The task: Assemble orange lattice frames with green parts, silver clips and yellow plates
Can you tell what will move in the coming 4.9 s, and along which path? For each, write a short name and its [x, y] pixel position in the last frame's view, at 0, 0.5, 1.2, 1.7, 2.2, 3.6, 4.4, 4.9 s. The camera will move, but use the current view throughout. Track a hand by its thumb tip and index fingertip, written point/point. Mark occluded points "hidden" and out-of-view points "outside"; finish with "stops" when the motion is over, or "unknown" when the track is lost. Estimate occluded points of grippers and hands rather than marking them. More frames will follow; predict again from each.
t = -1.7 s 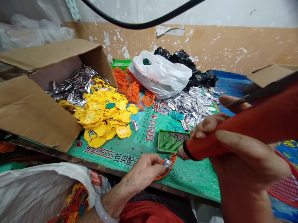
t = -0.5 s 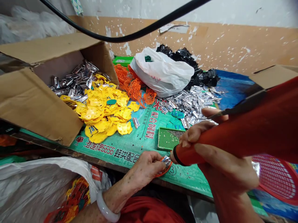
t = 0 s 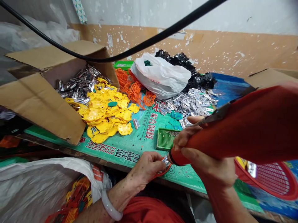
orange electric screwdriver: [242, 129] [261, 118] [219, 109] [214, 110] [235, 105] [223, 154] [222, 153] [230, 152]
orange lattice frame with green part and silver clips: [163, 167] [163, 164] [164, 163] [164, 162] [165, 164] [167, 163] stops
left hand: [168, 166]/[166, 168] [167, 166]/[169, 165] [169, 163]/[167, 165] [167, 161]/[166, 155] [168, 170]/[172, 161] [172, 177]/[176, 165] [169, 176]/[180, 168] [173, 175]/[174, 159]
right hand: [181, 146]/[192, 119] [204, 127]/[217, 113] [185, 118]/[190, 118] [182, 119]/[188, 120] [194, 115]/[201, 111] [219, 146]/[207, 135] [184, 160]/[201, 131] [201, 160]/[214, 123]

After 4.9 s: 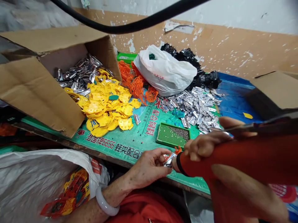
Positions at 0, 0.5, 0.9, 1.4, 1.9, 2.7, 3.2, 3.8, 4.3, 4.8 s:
orange electric screwdriver: hidden [243, 92] [242, 66] stops
orange lattice frame with green part and silver clips: [169, 160] [168, 169] [163, 164] [149, 147] [142, 154] [138, 151] [144, 154] [140, 146] [151, 153] [157, 142]
yellow plastic plate: [135, 103] [135, 103] [135, 103] [135, 103] [133, 103] [144, 107] [156, 139] [135, 134] [144, 140] [170, 148]
bare orange lattice frame: [142, 97] [142, 97] [142, 97] [142, 97] [142, 97] [143, 101] [154, 129] [160, 128] stops
left hand: [174, 173]/[176, 157] [160, 152]/[162, 149] [155, 145]/[156, 143] [147, 141]/[150, 133] [141, 142]/[144, 137] [137, 139]/[141, 135] [148, 138]/[153, 136] [137, 131]/[138, 133] [146, 141]/[148, 131] [155, 156]/[161, 141]

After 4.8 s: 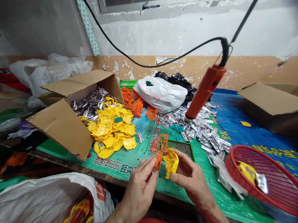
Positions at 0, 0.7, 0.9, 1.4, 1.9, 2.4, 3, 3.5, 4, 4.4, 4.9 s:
orange lattice frame with green part and silver clips: [159, 158] [157, 165] [157, 165] [156, 164] [157, 165] [155, 169] [161, 203] [162, 203] [159, 201] [160, 207] [161, 210]
yellow plastic plate: [171, 163] [181, 169] [179, 168] [179, 165] [181, 168] [178, 171] [178, 177] [172, 178] [173, 175] [176, 177] [172, 176]
left hand: [159, 172]/[162, 156] [171, 184]/[175, 168] [170, 183]/[175, 167] [170, 183]/[175, 168] [165, 189]/[177, 172] [168, 188]/[175, 176] [169, 183]/[169, 194] [159, 163]/[165, 174] [168, 177]/[169, 184] [172, 189]/[177, 192] [171, 189]/[176, 184]
right hand: [170, 175]/[169, 151] [179, 192]/[180, 159] [177, 191]/[180, 159] [174, 189]/[178, 159] [172, 190]/[179, 161] [168, 193]/[176, 163] [172, 177]/[170, 161] [169, 172]/[171, 166] [169, 175]/[171, 171] [170, 184]/[169, 175] [169, 180]/[169, 175]

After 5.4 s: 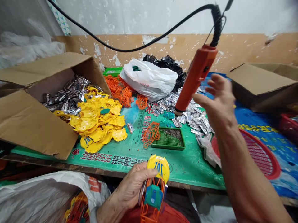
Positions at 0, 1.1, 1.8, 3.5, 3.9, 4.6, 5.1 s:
orange electric screwdriver: [196, 79] [214, 110] [212, 111] [214, 124] [215, 125] [230, 127] [228, 108]
orange lattice frame with green part and silver clips: [153, 196] [158, 183] [159, 184] [161, 184] [161, 185] [160, 189] [160, 182]
yellow plastic plate: [158, 168] [161, 160] [161, 160] [161, 160] [161, 160] [160, 163] [161, 158]
left hand: [162, 173]/[164, 171] [163, 162]/[167, 163] [164, 162]/[167, 164] [166, 161]/[166, 164] [166, 161]/[168, 163] [167, 166]/[168, 166] [165, 160]/[167, 163]
right hand: [189, 99]/[205, 81] [184, 121]/[188, 119] [183, 123]/[187, 121] [172, 138]/[176, 130] [171, 141]/[175, 131] [174, 148]/[179, 127] [188, 122]/[192, 123]

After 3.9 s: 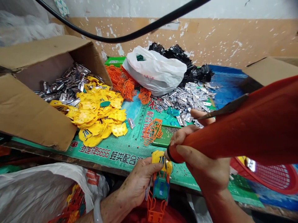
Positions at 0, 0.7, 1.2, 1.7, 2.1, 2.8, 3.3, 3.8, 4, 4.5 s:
orange electric screwdriver: [240, 131] [265, 137] [253, 109] [232, 113] [231, 113] [233, 114] [256, 109] [256, 100] [257, 101] [261, 98]
orange lattice frame with green part and silver clips: [160, 189] [159, 194] [160, 185] [159, 184] [160, 184] [161, 184] [163, 177] [167, 158] [171, 154] [163, 153]
yellow plastic plate: [162, 161] [161, 165] [162, 159] [161, 158] [162, 158] [162, 158] [163, 151] [169, 134] [171, 131] [163, 133]
left hand: [167, 164]/[169, 165] [168, 169]/[169, 169] [167, 162]/[168, 164] [165, 161]/[166, 165] [166, 161]/[166, 166] [166, 159]/[167, 163] [165, 152]/[167, 153] [167, 136]/[173, 132] [169, 134]/[176, 130] [163, 136]/[168, 134]
right hand: [176, 144]/[183, 134] [181, 154]/[189, 129] [197, 122]/[202, 123] [190, 125]/[194, 125] [190, 126]/[194, 126] [190, 125]/[196, 125] [198, 123]/[203, 122] [193, 117]/[201, 121] [195, 116]/[203, 121] [199, 113]/[206, 117]

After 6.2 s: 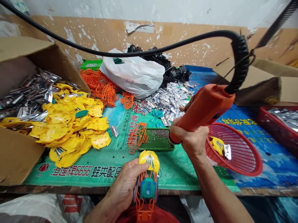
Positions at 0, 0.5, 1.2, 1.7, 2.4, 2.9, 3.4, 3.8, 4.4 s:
orange electric screwdriver: [202, 111] [223, 104] [209, 130] [207, 129] [215, 140] [215, 107] [205, 111] [204, 112] [211, 110]
orange lattice frame with green part and silver clips: [148, 189] [150, 185] [150, 184] [150, 183] [148, 184] [148, 186] [149, 185] [148, 187] [149, 184]
left hand: [152, 163]/[154, 165] [153, 160]/[155, 162] [151, 160]/[152, 160] [151, 160]/[151, 159] [151, 160]/[151, 160] [151, 161]/[153, 162] [151, 161]/[152, 162] [152, 162]/[154, 165] [148, 159]/[152, 162]
right hand: [170, 126]/[176, 125] [178, 122]/[183, 121] [167, 148]/[180, 116] [164, 149]/[171, 127] [157, 156]/[168, 128] [174, 124]/[179, 122] [172, 126]/[176, 125] [172, 126]/[176, 126] [175, 124]/[180, 124]

